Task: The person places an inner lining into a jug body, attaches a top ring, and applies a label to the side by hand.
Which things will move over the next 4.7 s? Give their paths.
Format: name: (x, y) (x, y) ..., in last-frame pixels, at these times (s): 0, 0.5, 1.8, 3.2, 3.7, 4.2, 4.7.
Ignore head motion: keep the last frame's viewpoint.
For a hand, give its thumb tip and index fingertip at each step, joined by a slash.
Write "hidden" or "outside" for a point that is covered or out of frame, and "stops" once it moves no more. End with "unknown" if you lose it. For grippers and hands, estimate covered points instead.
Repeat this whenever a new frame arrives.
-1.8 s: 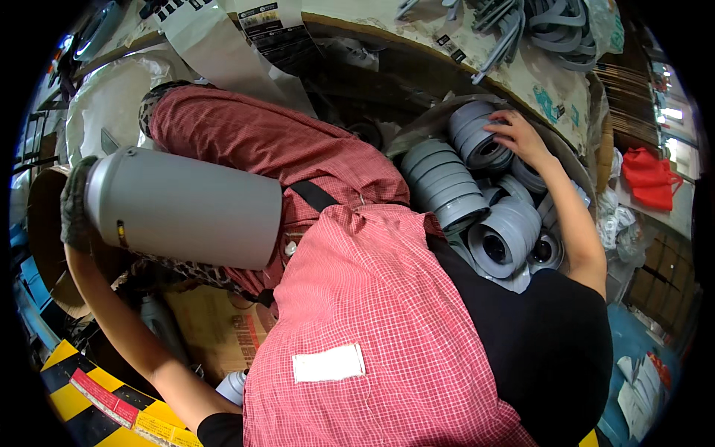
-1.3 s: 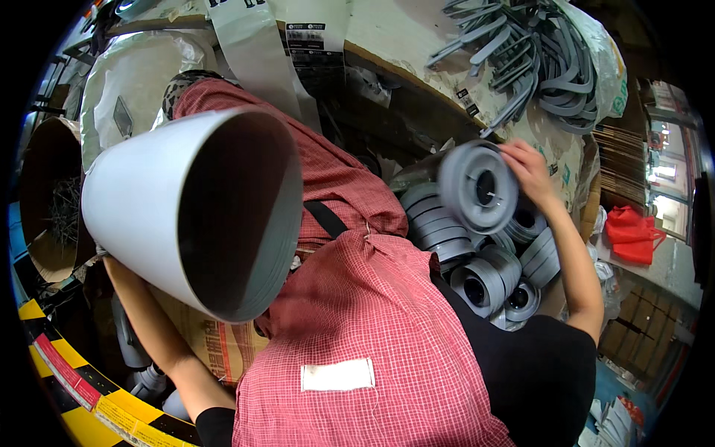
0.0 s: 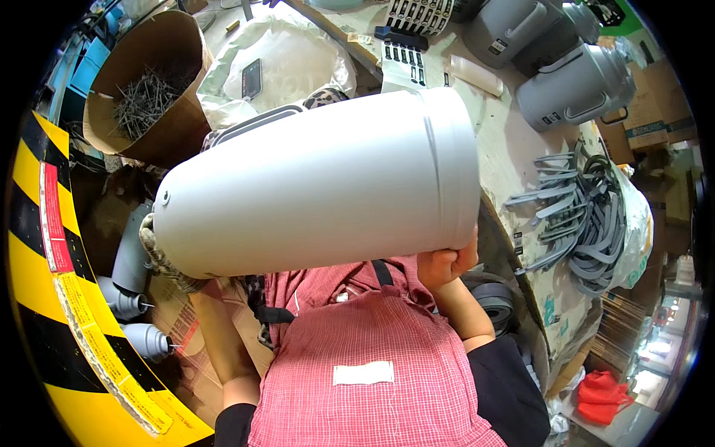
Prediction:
grey plastic jug body: (307, 188) (336, 208) (307, 261) (351, 256) (358, 273) (323, 227) (324, 235)
round grey threaded base cap: (455, 165) (477, 210) (425, 257) (451, 201) (462, 201) (480, 163) (450, 197)
left hand: (177, 218)/(170, 208) (188, 202)/(190, 182) (213, 254)/(199, 235) (258, 325)/(246, 285) (267, 341)/(260, 325) (235, 263)/(219, 251) (244, 252)/(226, 238)
right hand: (448, 241)/(468, 191) (546, 180)/(498, 89) (530, 215)/(504, 143) (464, 202)/(447, 199) (463, 191)/(446, 194) (496, 221)/(500, 185) (466, 289)/(465, 236)

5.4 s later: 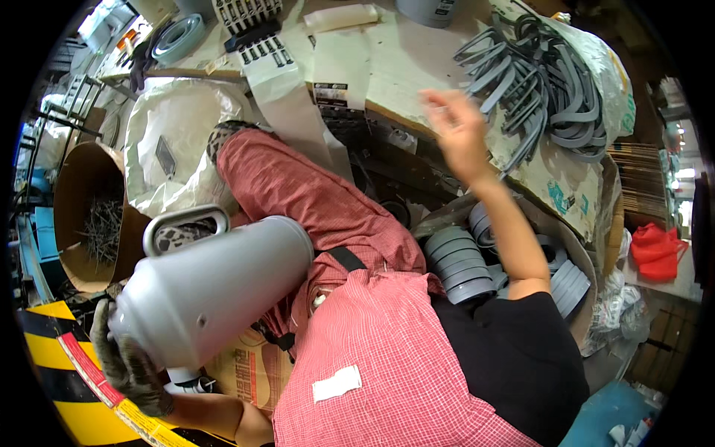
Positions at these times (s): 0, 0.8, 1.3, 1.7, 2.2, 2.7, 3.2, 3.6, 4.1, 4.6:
grey plastic jug body: (207, 291) (200, 272) (203, 261) (275, 256) (206, 312) (208, 314) (247, 346) (256, 340) (228, 344) (221, 166)
round grey threaded base cap: (299, 240) (300, 235) (290, 220) hidden hidden hidden hidden hidden hidden (323, 273)
grey U-shaped carry handle: hidden (554, 80) (553, 16) (221, 167) (108, 159) (130, 189) (170, 233) (173, 228) (131, 229) (262, 250)
left hand: (116, 336)/(101, 303) (119, 337)/(90, 260) (148, 322)/(82, 258) (251, 305)/(254, 244) (261, 361)/(150, 358) (268, 344)/(169, 343) (208, 331)/(203, 315) (205, 309)/(207, 307) (230, 363)/(214, 332) (204, 269)/(186, 257)
right hand: (430, 109)/(426, 93) (567, 74)/(553, 60) (563, 55)/(544, 35) (340, 158)/(332, 78) (202, 170)/(195, 112) (207, 184)/(200, 138) (268, 203)/(247, 147) (265, 195)/(244, 144) (295, 206)/(239, 208) (251, 90)/(244, 100)

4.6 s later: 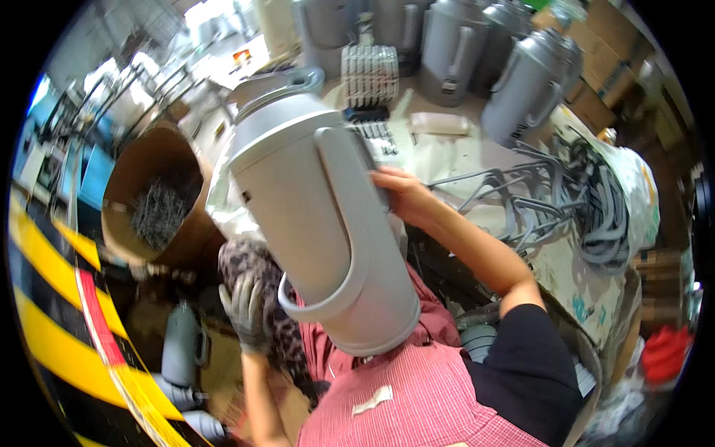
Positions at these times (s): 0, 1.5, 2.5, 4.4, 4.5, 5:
grey plastic jug body: (181, 346) (181, 346) (224, 360) (107, 168) (112, 189) (247, 285)
left hand: (266, 296)/(255, 278) (244, 307)/(239, 300) (201, 352)/(201, 362) (140, 233)/(110, 232) (142, 243)/(115, 247) (273, 300)/(241, 295)
right hand: (370, 168)/(360, 172) (551, 187)/(558, 175) unknown

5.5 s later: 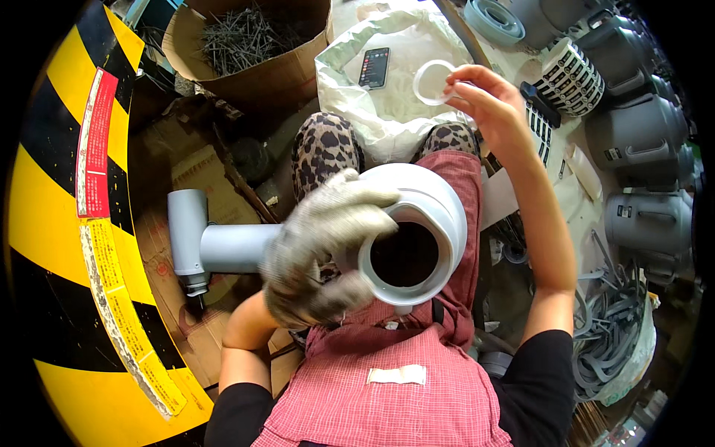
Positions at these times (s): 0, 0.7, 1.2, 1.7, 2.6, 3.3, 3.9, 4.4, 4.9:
grey plastic jug body: (404, 232) (415, 263) (431, 251) (436, 242) (370, 221) (403, 217) (397, 222) (394, 219) (405, 219)
translucent white sealing ring: (436, 83) (426, 262) (428, 267) (436, 262) hidden hidden hidden hidden hidden
black and white barcode label: hidden hidden hidden hidden (537, 214) (532, 222) (421, 293) (407, 285) (404, 286)
left hand: (394, 297)/(390, 183) (434, 282)/(413, 211) (429, 266)/(412, 200) (423, 258)/(419, 199) (304, 158)/(307, 108) (371, 186)/(358, 146) (395, 288)/(390, 258) (390, 282)/(408, 271) (364, 171)/(374, 145)
right hand: (472, 85)/(460, 71) (449, 223)/(426, 199) (465, 268)/(458, 245) (453, 228)/(458, 225) (547, 220)/(555, 213) (546, 231)/(548, 228) (430, 278)/(442, 266) (416, 273)/(437, 267) (556, 161)/(555, 148)

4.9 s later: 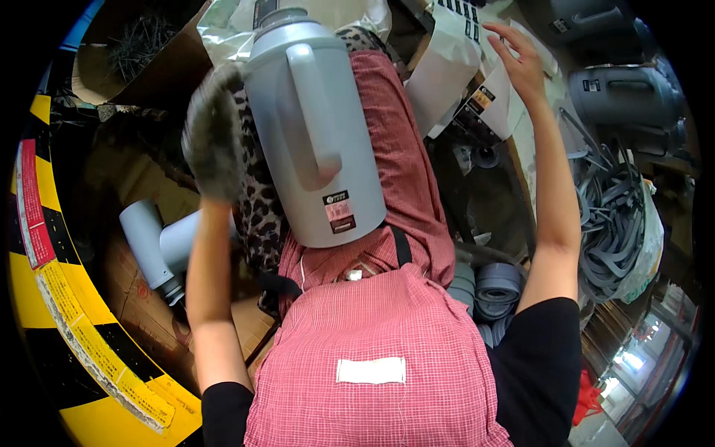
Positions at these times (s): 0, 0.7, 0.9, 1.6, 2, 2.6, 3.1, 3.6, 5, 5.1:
grey plastic jug body: (313, 134) (317, 146) (310, 154) (315, 137) (316, 144) (321, 139) (318, 146) (290, 148) (264, 88) (253, 99)
narrow black brand sticker: hidden (468, 33) (469, 31) (322, 101) (291, 87) (296, 82) (276, 79) (219, 92) (165, 180) (168, 199)
round grey threaded base cap: hidden hidden hidden hidden hidden hidden hidden (499, 281) (419, 240) (422, 238)
left hand: (244, 100)/(250, 71) (250, 29)/(263, 19) (257, 22)/(254, 19) (239, 114)/(280, 108) (277, 80)/(272, 88) (279, 82)/(265, 89) (250, 68)/(238, 50) (265, 12)/outside (181, 130)/(174, 118) (177, 151)/(169, 142)
right hand: (488, 33)/(483, 21) (466, 24)/(464, 15) (466, 22)/(465, 15) (350, 94)/(353, 87) (305, 79)/(316, 74) (310, 75)/(335, 66) (473, 148)/(471, 140) (495, 291)/(498, 273) (424, 281)/(423, 244) (432, 277)/(433, 235)

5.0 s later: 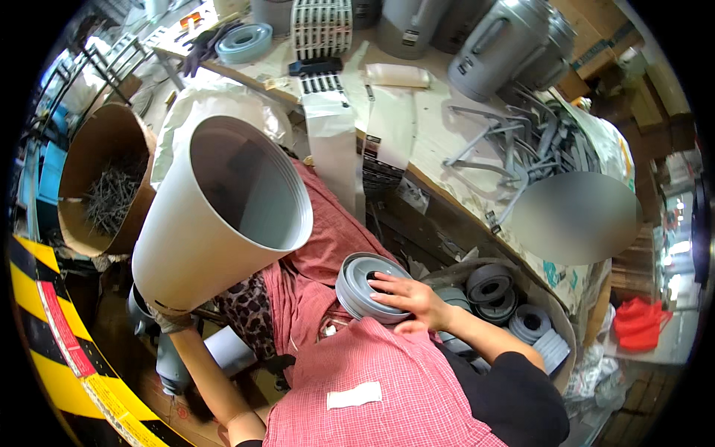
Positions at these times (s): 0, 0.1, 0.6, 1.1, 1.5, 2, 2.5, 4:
grey plastic jug body: (218, 218) (214, 229) (288, 249) (219, 309) (229, 277) (225, 290) (252, 310) (243, 349)
narrow black brand sticker: (170, 310) (177, 324) (228, 325) hidden hidden hidden hidden hidden
round grey threaded base cap: (372, 287) (373, 285) (382, 208) (328, 275) (328, 270) (315, 244) hidden (182, 294)
grey U-shaped carry handle: hidden hidden hidden hidden (541, 157) (569, 121) (198, 141) (179, 219)
left hand: (169, 268)/(161, 260) (172, 285)/(163, 279) (203, 285)/(187, 276) (128, 374)/(105, 320) (132, 285)/(132, 250) (155, 357)/(138, 315) (280, 360)/(214, 350) (238, 348)/(221, 320)
right hand: (393, 318)/(377, 289) (396, 312)/(381, 278) (402, 281)/(399, 224) (409, 201)/(409, 181) (544, 153)/(539, 151) (537, 131)/(541, 117) (312, 167)/(296, 110) (371, 268)/(289, 192)

